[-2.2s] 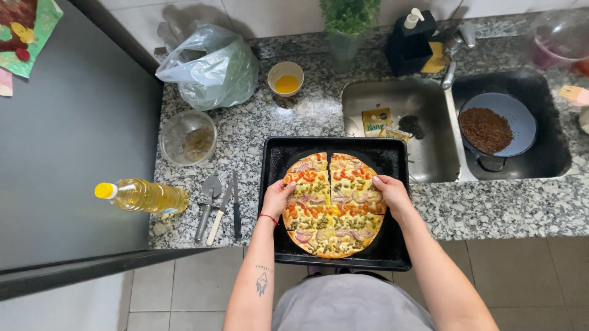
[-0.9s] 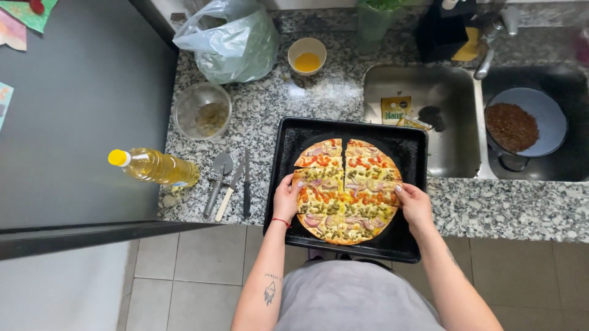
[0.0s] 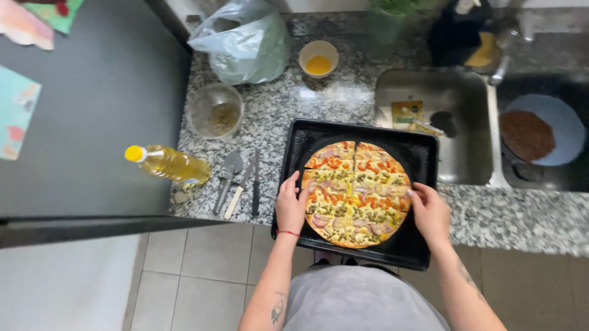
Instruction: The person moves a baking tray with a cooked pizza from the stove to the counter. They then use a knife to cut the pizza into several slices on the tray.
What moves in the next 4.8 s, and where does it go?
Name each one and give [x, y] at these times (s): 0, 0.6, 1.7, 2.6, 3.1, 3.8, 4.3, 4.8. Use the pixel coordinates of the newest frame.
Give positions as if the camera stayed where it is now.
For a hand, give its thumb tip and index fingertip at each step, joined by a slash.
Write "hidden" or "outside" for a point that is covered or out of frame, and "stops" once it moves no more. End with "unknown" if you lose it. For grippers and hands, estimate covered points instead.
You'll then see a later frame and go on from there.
white-handled knife: [240, 188] [238, 197] [354, 225] [354, 223] [355, 236] [356, 251] [355, 253] [398, 258]
left hand: [307, 187]/[298, 173] [237, 209]/[234, 206] [337, 242]/[334, 240] [345, 242]/[338, 239] [344, 241]/[337, 240] [344, 242]/[337, 240] [337, 238]/[332, 235] [313, 227]/[302, 205]
right hand: [407, 190]/[414, 185] [371, 214]/[372, 203] [354, 254]/[355, 237] [354, 252]/[355, 229] [356, 268]/[356, 244] [356, 282]/[357, 262] [361, 279]/[360, 266] [400, 281]/[399, 278]

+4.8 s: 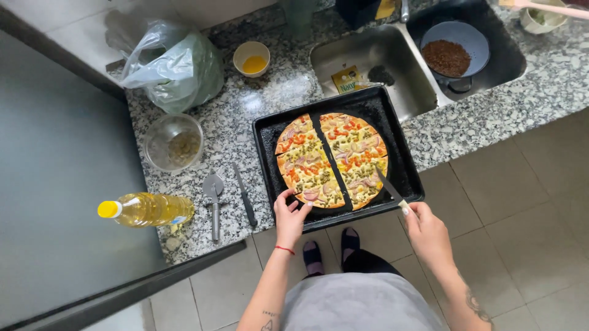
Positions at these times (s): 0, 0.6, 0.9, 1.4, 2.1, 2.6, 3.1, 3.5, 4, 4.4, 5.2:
white-handled knife: [396, 194] [400, 121] [401, 120] [409, 163] [312, 180] [286, 175] [284, 181] [287, 181] [294, 188] [301, 181] [286, 165]
left hand: [312, 205]/[293, 192] [305, 191]/[292, 185] [287, 209]/[275, 209] [280, 209]/[279, 215] [279, 184]/[270, 173] [277, 182]/[269, 170] [281, 188]/[270, 173] [284, 189]/[269, 175] [286, 189]/[270, 175] [286, 190]/[262, 168] [293, 176]/[270, 158]
right hand: [407, 212]/[405, 211] [410, 128]/[408, 142] [401, 143]/[410, 138] [402, 182]/[415, 183] [332, 197]/[320, 182] [304, 191]/[289, 179] [303, 198]/[286, 179] [308, 201]/[292, 186] [316, 207]/[301, 195] [319, 202]/[305, 187] [307, 181]/[291, 167]

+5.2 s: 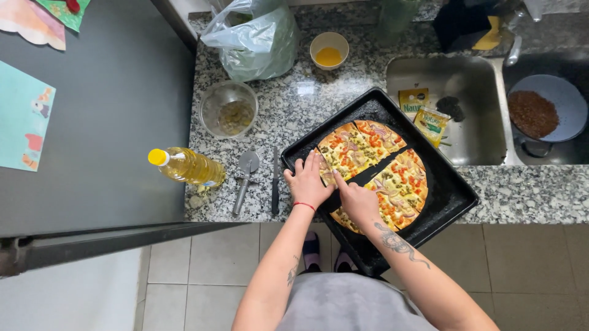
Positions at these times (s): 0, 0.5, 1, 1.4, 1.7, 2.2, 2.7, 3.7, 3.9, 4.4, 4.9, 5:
white-handled knife: [330, 169] [338, 180] [347, 194] [350, 167] [341, 157] [341, 157] [350, 170] [359, 187] [366, 173] [351, 150] [354, 154] [354, 157]
left hand: [334, 182]/[317, 156] [334, 184]/[317, 156] [333, 185]/[317, 156] [348, 185]/[327, 147] [348, 182]/[327, 147] [349, 180]/[327, 147] [349, 180]/[327, 147] [347, 180]/[326, 146] [349, 181]/[329, 143] [360, 176]/[337, 142] stops
right hand: [345, 192]/[335, 173] [352, 207]/[342, 187] [361, 225]/[353, 204] [357, 186]/[349, 169] [349, 180]/[344, 162] [351, 179]/[344, 162] [363, 194]/[355, 177] [374, 219]/[365, 199] [376, 200]/[369, 184] [360, 172]/[354, 156] [366, 178]/[358, 160] [368, 180]/[358, 161]

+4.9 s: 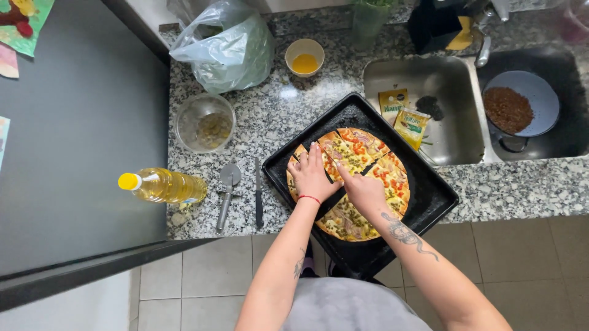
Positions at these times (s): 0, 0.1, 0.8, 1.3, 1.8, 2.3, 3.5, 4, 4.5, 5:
white-handled knife: [335, 161] [336, 164] [347, 177] [349, 183] [357, 185] [361, 170] [345, 155] [346, 158] [356, 168] [364, 181]
left hand: [342, 182]/[318, 150] [341, 182]/[317, 150] [344, 183]/[319, 150] [345, 183]/[320, 149] [340, 186]/[318, 149] [346, 170]/[343, 165] [355, 179]/[332, 146] stops
right hand: [348, 184]/[339, 167] [351, 186]/[340, 168] [361, 200]/[352, 184] [368, 213]/[359, 196] [375, 213]/[366, 196] [374, 195]/[366, 180] [356, 170]/[351, 158] [356, 177]/[351, 162] [369, 191]/[362, 176] [379, 202]/[371, 187]

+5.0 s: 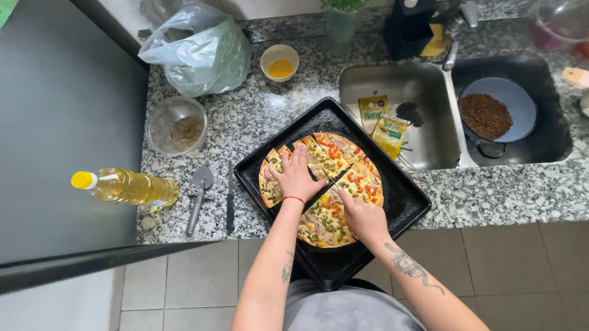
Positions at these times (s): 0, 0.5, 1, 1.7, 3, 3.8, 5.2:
white-handled knife: [333, 184] [339, 176] [331, 159] [332, 159] [335, 163] [347, 179] [345, 152]
left hand: [325, 181]/[304, 149] [324, 181]/[305, 144] [334, 179]/[316, 148] [333, 178]/[328, 159] [333, 176]/[328, 159] [327, 174]/[322, 156] [340, 166]/[331, 142]
right hand: [348, 206]/[340, 190] [352, 199]/[345, 185] [343, 176]/[335, 165] [344, 179]/[337, 165] [348, 184]/[341, 170] [362, 202]/[353, 187] [354, 173]/[348, 159]

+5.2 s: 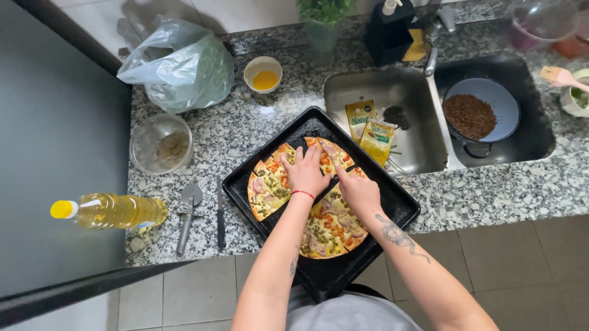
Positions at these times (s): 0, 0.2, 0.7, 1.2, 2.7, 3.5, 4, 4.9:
white-handled knife: [333, 161] [339, 169] [340, 172] [352, 176] [335, 158] [362, 183] [386, 224] [304, 251]
left hand: [329, 175]/[319, 152] [329, 175]/[319, 152] [329, 176]/[319, 153] [327, 174]/[319, 146] [330, 161]/[324, 149] [335, 181]/[333, 151] [341, 250]/[339, 223] [294, 253]/[278, 226]
right hand: [343, 181]/[336, 167] [349, 189]/[341, 175] [353, 195]/[346, 182] [362, 200]/[356, 184] [348, 176]/[340, 163] [372, 204]/[371, 186] [394, 240]/[391, 234] [324, 275]/[312, 256]

